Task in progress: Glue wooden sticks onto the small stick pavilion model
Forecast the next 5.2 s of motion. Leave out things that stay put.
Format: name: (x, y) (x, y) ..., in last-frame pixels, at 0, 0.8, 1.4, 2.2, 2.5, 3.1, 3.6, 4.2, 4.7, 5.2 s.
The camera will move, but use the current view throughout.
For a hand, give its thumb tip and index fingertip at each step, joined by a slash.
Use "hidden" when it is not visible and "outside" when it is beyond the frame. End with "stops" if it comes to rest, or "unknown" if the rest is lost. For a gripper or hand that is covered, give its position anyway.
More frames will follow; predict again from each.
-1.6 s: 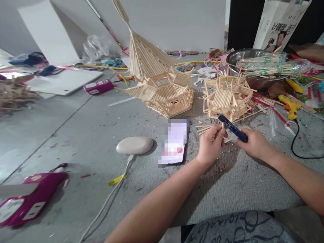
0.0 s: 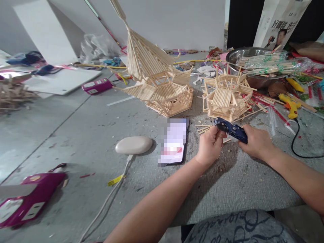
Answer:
blue cutting pliers: (233, 130) (232, 130) (232, 130) (233, 129) (234, 127) (240, 132) stops
short wooden stick: (221, 132) (222, 131) (222, 131) (223, 131) (224, 127) (224, 113) (230, 109) (233, 105) stops
left hand: (224, 130)/(224, 137) (224, 130)/(225, 138) (225, 129)/(225, 138) (226, 130)/(226, 138) (227, 129)/(227, 133) (227, 117)/(226, 122) (231, 104)/(232, 113) (232, 105)/(229, 115) (232, 107)/(229, 118) (234, 105)/(231, 114)
right hand: (240, 139)/(242, 134) (240, 138)/(242, 134) (239, 138)/(242, 134) (239, 138)/(242, 135) (238, 135)/(241, 131) (243, 139)/(247, 129) (243, 128)/(244, 122) (240, 103)/(234, 101) (233, 108)/(227, 104) (233, 108)/(228, 103)

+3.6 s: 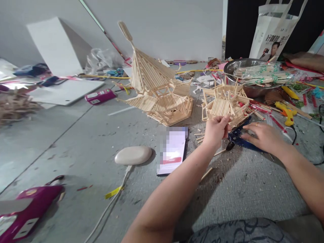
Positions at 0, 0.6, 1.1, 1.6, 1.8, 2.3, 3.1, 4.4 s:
right hand: (241, 136)/(242, 130) (237, 112)/(232, 110) (231, 117)/(226, 114) (231, 117)/(226, 112) (234, 117)/(229, 108) (234, 118)/(228, 110) stops

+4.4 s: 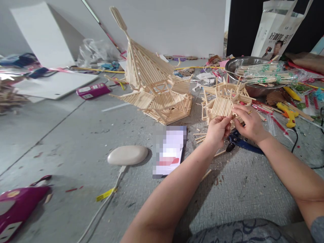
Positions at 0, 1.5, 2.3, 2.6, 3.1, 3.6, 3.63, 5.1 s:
short wooden stick: (233, 115) (233, 115) (233, 115) (233, 115) (231, 116) (231, 117) (231, 117) (230, 122)

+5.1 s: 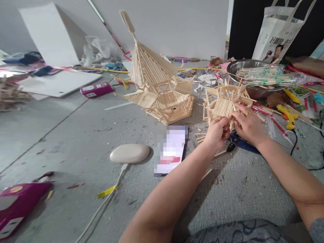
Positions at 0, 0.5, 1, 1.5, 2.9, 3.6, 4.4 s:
left hand: (233, 117)/(226, 122) (234, 116)/(227, 123) (235, 116)/(227, 124) (235, 114)/(226, 125) (235, 115)/(227, 123) (234, 114)/(227, 122) (238, 122)/(233, 128)
right hand: (236, 121)/(230, 114) (236, 121)/(230, 114) (236, 121)/(229, 113) (236, 121)/(229, 113) (236, 122)/(229, 113) (235, 121)/(229, 113) (237, 120)/(234, 106)

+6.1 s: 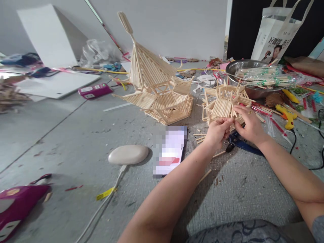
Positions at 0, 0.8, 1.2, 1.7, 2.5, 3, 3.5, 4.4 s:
short wooden stick: (234, 117) (233, 116) (232, 117) (232, 118) (231, 122) (236, 149) (241, 179) (242, 172)
left hand: (236, 117)/(230, 126) (233, 115)/(228, 122) (234, 116)/(225, 124) (234, 119)/(229, 123) (233, 116)/(226, 123) (227, 137)/(222, 140) (234, 182)/(233, 186) (213, 156)/(213, 158)
right hand: (236, 121)/(231, 109) (235, 121)/(231, 108) (235, 122)/(228, 111) (235, 121)/(228, 112) (235, 121)/(229, 111) (242, 124)/(232, 106) (247, 136)/(241, 135) (262, 125)/(259, 122)

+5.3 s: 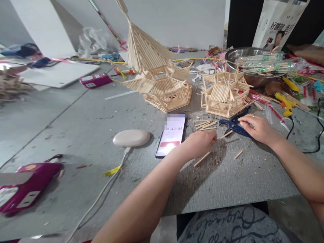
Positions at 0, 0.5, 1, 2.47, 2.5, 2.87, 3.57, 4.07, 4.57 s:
longer wooden stick: (225, 136) (224, 142) (217, 138) hidden hidden (218, 131) stops
chopsticks in red wrapper: hidden hidden (259, 96) (271, 88) (268, 85) (232, 105) (221, 111) (224, 112) (259, 117)
left hand: (212, 141)/(214, 144) (216, 143)/(220, 145) (210, 139)/(212, 140) (238, 123)/(241, 125) (240, 122)/(242, 122) (227, 102)/(226, 113) (214, 96)/(215, 105) (234, 115)/(235, 126) (250, 134)/(241, 146)
right hand: (242, 123)/(237, 122) (238, 129)/(237, 130) (267, 99)/(265, 98) (282, 99)/(282, 106) (279, 98)/(280, 106) (245, 111)/(243, 118) (237, 123)/(237, 131) (233, 125)/(238, 137) (275, 91)/(262, 109)

